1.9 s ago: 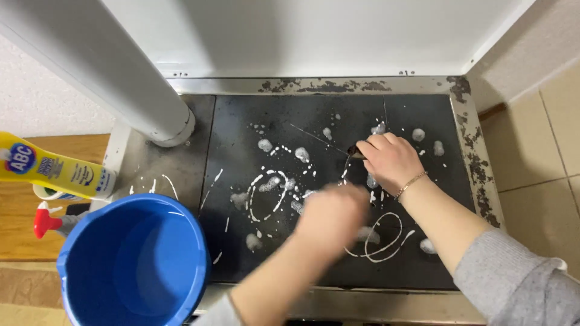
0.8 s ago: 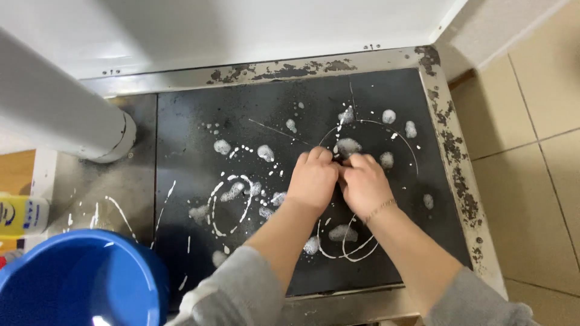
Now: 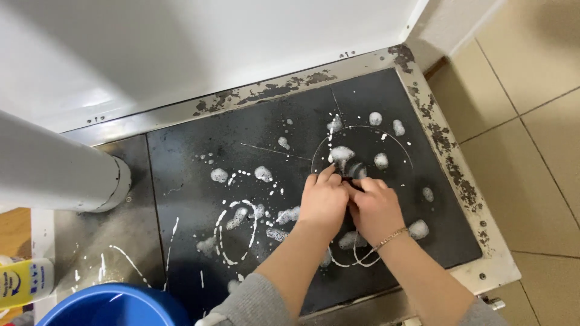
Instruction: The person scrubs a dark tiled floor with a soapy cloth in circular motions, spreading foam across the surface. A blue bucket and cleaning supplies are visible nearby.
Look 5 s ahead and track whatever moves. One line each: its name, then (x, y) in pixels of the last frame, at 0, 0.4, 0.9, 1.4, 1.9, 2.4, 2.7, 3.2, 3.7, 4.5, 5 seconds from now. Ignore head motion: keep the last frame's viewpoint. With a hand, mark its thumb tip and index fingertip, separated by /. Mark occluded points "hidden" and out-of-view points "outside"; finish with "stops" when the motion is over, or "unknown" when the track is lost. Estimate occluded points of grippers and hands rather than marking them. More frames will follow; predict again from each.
dark scouring pad: (350, 186) (361, 154) (372, 96) (382, 94) (395, 106) (376, 92) (376, 115) (343, 112) (347, 97) (304, 106) (311, 103)
left hand: (339, 195)/(342, 185) (350, 165)/(355, 151) (365, 106)/(367, 102) (376, 104)/(375, 106) (388, 114)/(386, 115) (368, 101)/(367, 102) (367, 125)/(367, 123) (336, 117)/(335, 120) (344, 95)/(340, 99) (298, 114)/(300, 117) (305, 109)/(307, 114)
right hand: (351, 200)/(348, 193) (362, 165)/(356, 156) (373, 106)/(369, 102) (389, 106)/(382, 108) (399, 113)/(395, 120) (377, 100)/(376, 107) (377, 124)/(378, 129) (345, 117)/(346, 123) (349, 101)/(343, 105) (305, 109)/(307, 114) (310, 108)/(314, 114)

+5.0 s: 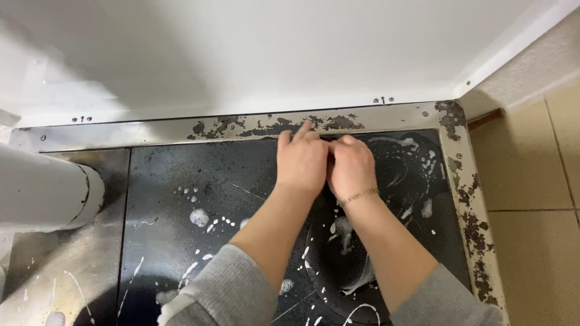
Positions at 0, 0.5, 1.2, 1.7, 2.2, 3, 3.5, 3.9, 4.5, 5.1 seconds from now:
dark scouring pad: (329, 147) (289, 175) (279, 170) (230, 144) (180, 154) (321, 145) (404, 140) (427, 155) (336, 155) (223, 188)
left hand: (320, 152)/(321, 157) (282, 184)/(281, 192) (268, 176)/(271, 182) (221, 147)/(226, 151) (174, 154)/(176, 165) (311, 148)/(312, 153) (391, 143)/(391, 146) (411, 156)/(412, 158) (327, 163)/(326, 169) (215, 198)/(219, 201)
right hand: (325, 154)/(329, 160) (291, 187)/(287, 184) (284, 176)/(277, 171) (226, 147)/(227, 150) (181, 156)/(183, 159) (313, 150)/(310, 145) (393, 145)/(390, 143) (422, 158)/(417, 158) (331, 164)/(332, 161) (213, 192)/(221, 194)

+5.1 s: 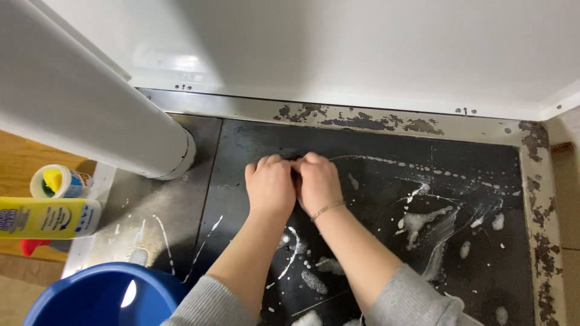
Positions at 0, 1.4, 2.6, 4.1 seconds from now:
dark scouring pad: (295, 168) (354, 176) (412, 198) (435, 226)
left hand: (286, 177)/(288, 180) (341, 181)/(344, 183) (399, 203)/(400, 197) (422, 230)/(424, 230)
right hand: (288, 170)/(292, 173) (350, 181)/(352, 182) (409, 200)/(405, 199) (434, 230)/(425, 226)

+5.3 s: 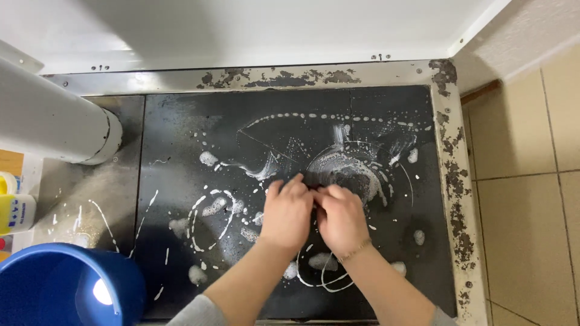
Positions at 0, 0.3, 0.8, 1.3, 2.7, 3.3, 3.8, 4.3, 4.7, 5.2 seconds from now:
dark scouring pad: (314, 197) (348, 171) (320, 183) (388, 162) (384, 155) (415, 179) (335, 160) (327, 140) (295, 181) (275, 168)
left hand: (307, 200)/(310, 200) (338, 176)/(340, 175) (312, 188)/(314, 185) (376, 163)/(376, 164) (377, 161)/(378, 159) (406, 175)/(407, 174) (327, 164)/(329, 162) (319, 146)/(319, 149) (288, 186)/(289, 187) (264, 180)/(266, 179)
right hand: (318, 202)/(312, 201) (347, 176)/(344, 177) (322, 187)/(316, 184) (387, 165)/(382, 161) (382, 163)/(380, 159) (411, 176)/(407, 174) (339, 166)/(332, 161) (328, 146)/(324, 144) (301, 186)/(294, 182) (279, 175)/(276, 172)

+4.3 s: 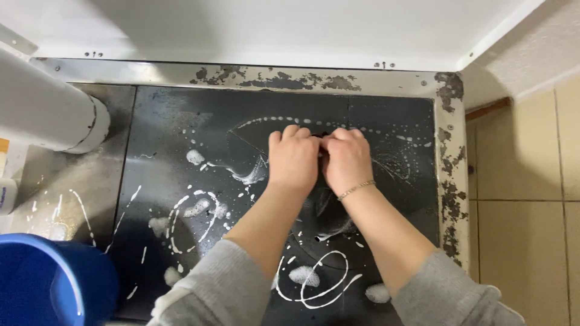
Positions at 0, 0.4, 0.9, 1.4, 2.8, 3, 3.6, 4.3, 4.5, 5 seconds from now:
dark scouring pad: (322, 145) (284, 185) (265, 169) (270, 176) (337, 212) (342, 172) (362, 213) (374, 243) (374, 190) (374, 252)
left hand: (313, 150)/(312, 153) (276, 190)/(277, 190) (252, 181)/(254, 180) (258, 186)/(260, 187) (324, 218)/(326, 215) (328, 177)/(328, 179) (350, 219)/(351, 218) (361, 245)/(364, 243) (364, 197)/(365, 198) (366, 251)/(365, 249)
right hand: (322, 151)/(319, 149) (290, 190)/(283, 186) (268, 177)/(265, 174) (275, 181)/(272, 178) (339, 217)/(337, 217) (341, 177)/(340, 178) (363, 218)/(360, 213) (376, 243)/(370, 239) (376, 198)/(372, 194) (376, 254)/(369, 248)

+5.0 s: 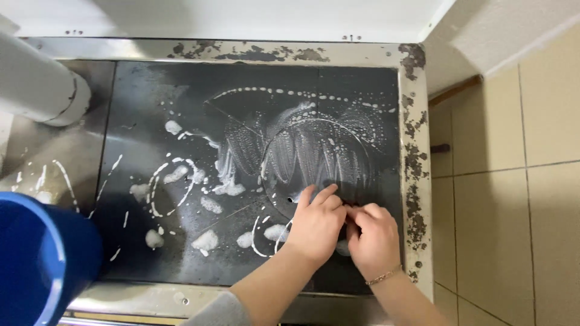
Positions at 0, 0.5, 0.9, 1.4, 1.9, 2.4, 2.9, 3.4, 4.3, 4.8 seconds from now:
dark scouring pad: (349, 216) (273, 183) (321, 213) (269, 200) (314, 225) (278, 193) (301, 213) (320, 182) (332, 180) (290, 167)
left hand: (341, 214)/(340, 213) (267, 188)/(269, 187) (311, 214)/(314, 214) (263, 200)/(265, 200) (300, 230)/(303, 225) (272, 196)/(274, 194) (294, 212)/(296, 211) (313, 184)/(314, 186) (324, 181)/(324, 182) (282, 171)/(285, 171)
right hand: (351, 218)/(346, 213) (276, 189)/(272, 185) (324, 217)/(318, 218) (273, 206)/(272, 204) (315, 228)/(314, 227) (279, 199)/(278, 198) (303, 214)/(301, 217) (321, 190)/(318, 186) (334, 187)/(332, 184) (294, 171)/(290, 168)

